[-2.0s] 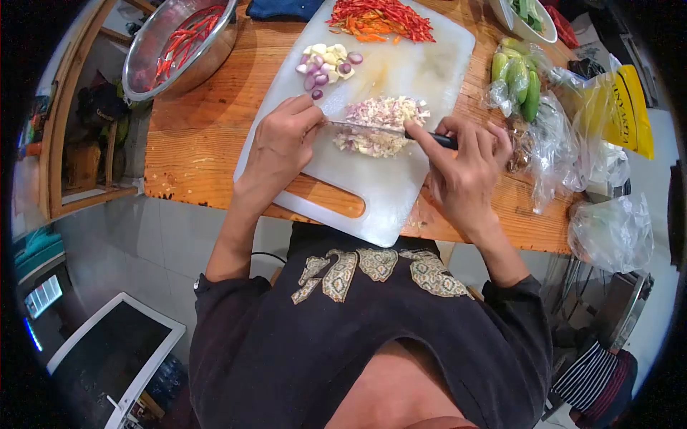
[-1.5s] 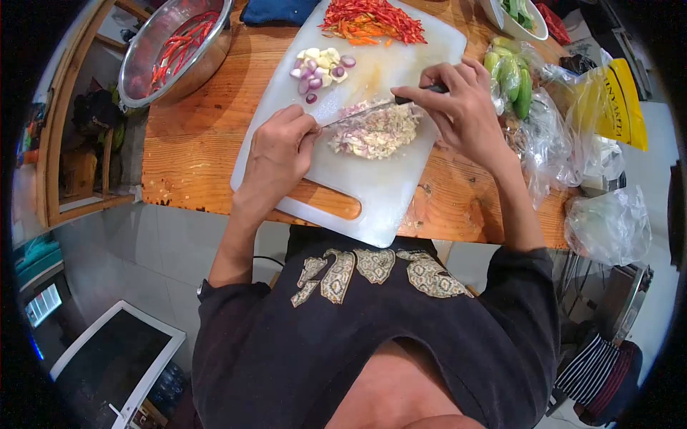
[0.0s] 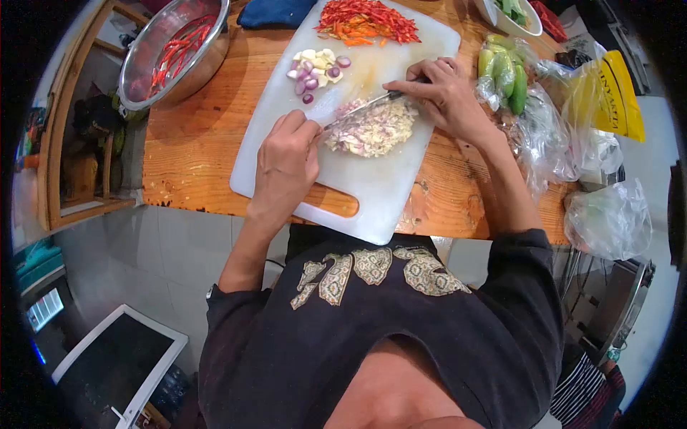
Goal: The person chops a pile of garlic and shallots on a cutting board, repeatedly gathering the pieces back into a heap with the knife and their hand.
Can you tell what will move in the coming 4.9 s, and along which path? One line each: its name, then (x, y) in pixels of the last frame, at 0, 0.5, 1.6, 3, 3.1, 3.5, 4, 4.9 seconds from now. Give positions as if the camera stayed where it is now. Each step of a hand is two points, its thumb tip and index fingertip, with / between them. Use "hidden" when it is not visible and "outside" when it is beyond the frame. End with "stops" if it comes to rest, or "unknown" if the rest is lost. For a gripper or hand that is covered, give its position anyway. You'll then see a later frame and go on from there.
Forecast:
black-handled kitchen knife: (375, 102) (369, 92) (381, 111) (428, 120) (428, 124) (395, 131) (390, 119) (382, 116)
left hand: (316, 137)/(317, 133) (312, 132)/(313, 129) (312, 132)/(314, 127) (392, 68)/(392, 65) (391, 71)/(391, 66) (346, 76)/(350, 72) (319, 113)/(322, 104) (318, 132)/(318, 126)
right hand: (416, 100)/(386, 87) (411, 86)/(378, 78) (423, 119)/(395, 102) (442, 152)/(444, 128) (437, 156)/(442, 132) (410, 166)/(412, 138) (436, 136)/(420, 115) (420, 124)/(400, 104)

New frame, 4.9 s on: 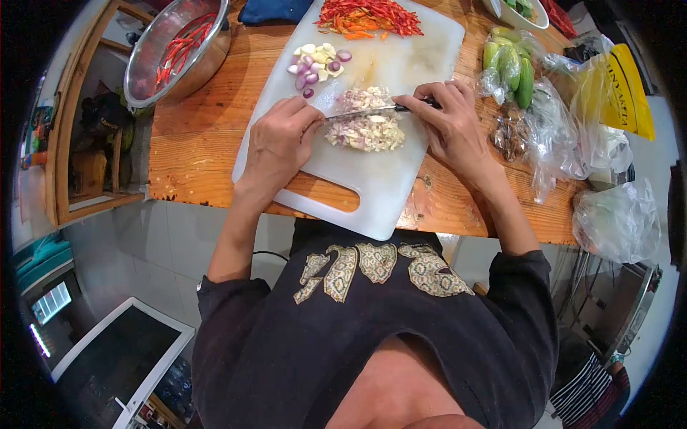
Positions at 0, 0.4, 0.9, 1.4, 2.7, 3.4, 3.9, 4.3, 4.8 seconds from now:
black-handled kitchen knife: (381, 109) (380, 104) (378, 109) (379, 116) (371, 90) (393, 98) (397, 119) (393, 127) (397, 131)
left hand: (317, 126)/(317, 120) (315, 126)/(314, 120) (314, 129)/(313, 125) (313, 131)/(311, 128) (313, 115)/(309, 112) (329, 117)/(326, 114) (334, 104)/(331, 97) (346, 92)/(343, 87) (339, 96)/(341, 93)
right hand: (421, 118)/(399, 97) (422, 112)/(395, 90) (416, 117)/(393, 96) (422, 125)/(396, 105) (415, 93)/(388, 79) (443, 107)/(414, 82) (434, 154)/(421, 118) (417, 166)/(412, 136) (430, 165)/(417, 132)

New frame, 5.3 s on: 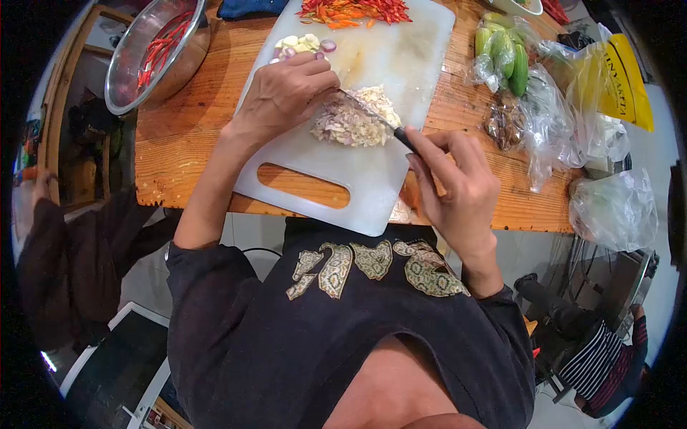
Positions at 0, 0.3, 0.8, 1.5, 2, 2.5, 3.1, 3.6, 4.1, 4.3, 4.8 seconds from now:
black-handled kitchen knife: (386, 123) (402, 112) (398, 116) (374, 126) (372, 150) (388, 112) (367, 106) (366, 110) (364, 99) (362, 98) (373, 112)
left hand: (326, 92)/(326, 86) (334, 85)/(332, 82) (326, 101)/(326, 95) (303, 139)/(303, 134) (299, 162)/(295, 159) (315, 126)/(310, 122) (301, 133)/(301, 128) (297, 141)/(299, 137) (298, 139)/(299, 137) (295, 136)/(295, 137) (309, 155)/(308, 153)
right hand: (416, 161)/(408, 129) (443, 137)/(434, 112) (433, 141)/(425, 118) (420, 139)/(395, 116) (422, 164)/(401, 137) (437, 127)/(415, 101) (417, 110)/(389, 93) (419, 110)/(384, 92) (412, 97)/(375, 82) (409, 96)/(371, 80) (420, 111)/(381, 94)

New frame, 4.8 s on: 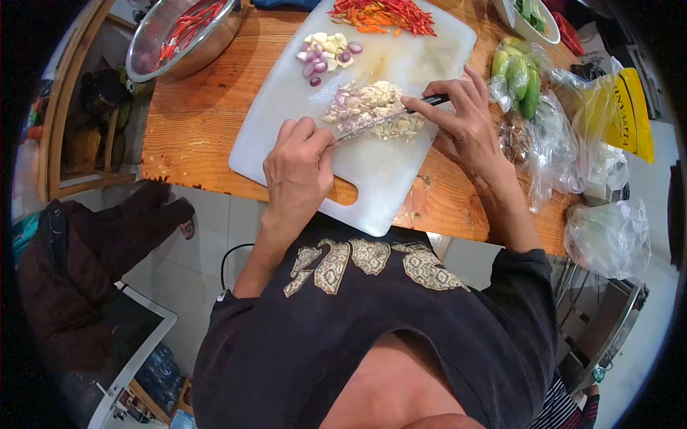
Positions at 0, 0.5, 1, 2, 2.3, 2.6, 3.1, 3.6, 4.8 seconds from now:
black-handled kitchen knife: (393, 116) (386, 102) (392, 116) (398, 121) (396, 114) (395, 107) (391, 103) (378, 88) (366, 72)
left hand: (326, 148)/(326, 145) (325, 138)/(326, 135) (328, 149)/(330, 145) (335, 154)/(334, 152) (330, 148)/(331, 143) (332, 139)/(332, 133) (328, 138)/(326, 134) (320, 130)/(316, 129) (312, 111)/(307, 109)
right hand: (436, 121)/(403, 100) (426, 101)/(398, 86) (433, 125)/(404, 101) (440, 127)/(409, 107) (439, 120)/(407, 100) (437, 112)/(407, 92) (428, 110)/(401, 91) (418, 91)/(388, 75) (406, 70)/(378, 57)

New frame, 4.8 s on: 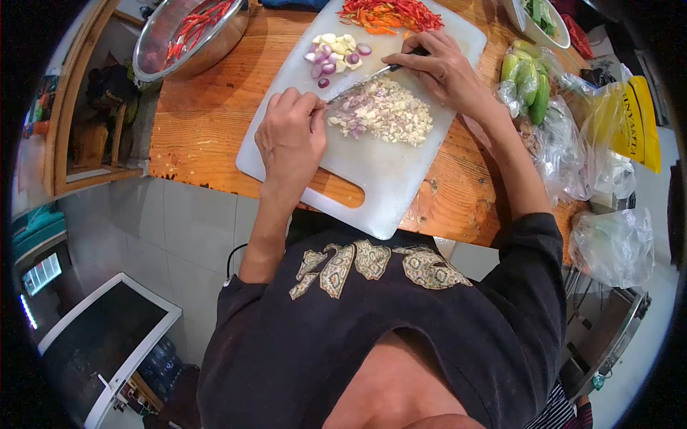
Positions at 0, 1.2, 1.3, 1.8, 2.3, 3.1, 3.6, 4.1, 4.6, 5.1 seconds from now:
black-handled kitchen knife: (375, 75) (415, 151) (419, 145) (413, 133) (415, 124) (413, 108) (407, 111) (409, 126) (414, 79) (418, 99)
pile of chopped garlic and shallots: (382, 112) (400, 115) (401, 115) (397, 114) (397, 114) (397, 114) (397, 114) (397, 114) (397, 114) (394, 120)
left hand: (320, 113)/(315, 111) (361, 105)/(360, 98) (365, 99)/(364, 92) (348, 101)/(349, 98) (344, 100)/(347, 98) (341, 105)/(343, 100) (337, 106)/(339, 101) (338, 107)/(339, 104) (342, 94)/(344, 88) (350, 90)/(349, 87)
right hand: (415, 73)/(387, 60) (432, 184)/(438, 158) (439, 182)/(446, 156) (441, 167)/(436, 140) (448, 151)/(437, 127) (452, 121)/(436, 101) (444, 131)/(428, 109) (444, 151)/(430, 125) (454, 86)/(436, 69) (458, 120)/(447, 99)

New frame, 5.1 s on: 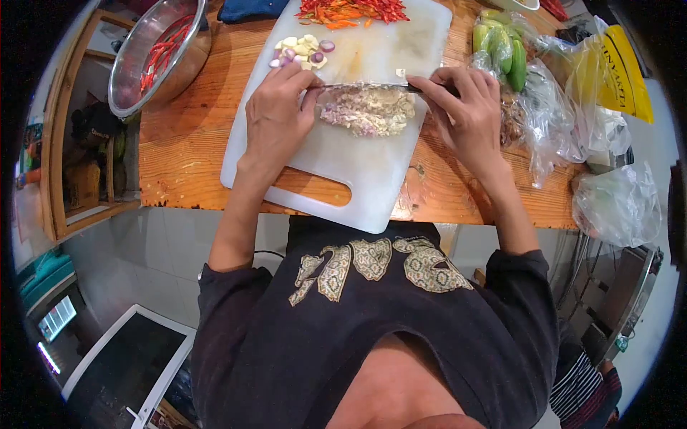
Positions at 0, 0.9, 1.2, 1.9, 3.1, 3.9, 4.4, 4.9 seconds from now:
black-handled kitchen knife: (386, 86) (395, 108) (383, 110) (378, 104) (373, 82) (366, 71) (357, 75) (348, 69)
left hand: (317, 89)/(316, 86) (346, 52)/(346, 48) (315, 71)/(316, 68) (301, 120)/(303, 114) (307, 134)/(310, 129) (307, 132)/(306, 129) (306, 129)/(304, 127) (302, 127)/(301, 126)
right hand: (432, 99)/(416, 80) (410, 141)/(412, 116) (413, 141)/(406, 113) (420, 117)/(398, 95) (417, 79)/(374, 67) (411, 74)/(363, 59) (401, 66)/(359, 57) (390, 63)/(348, 57)

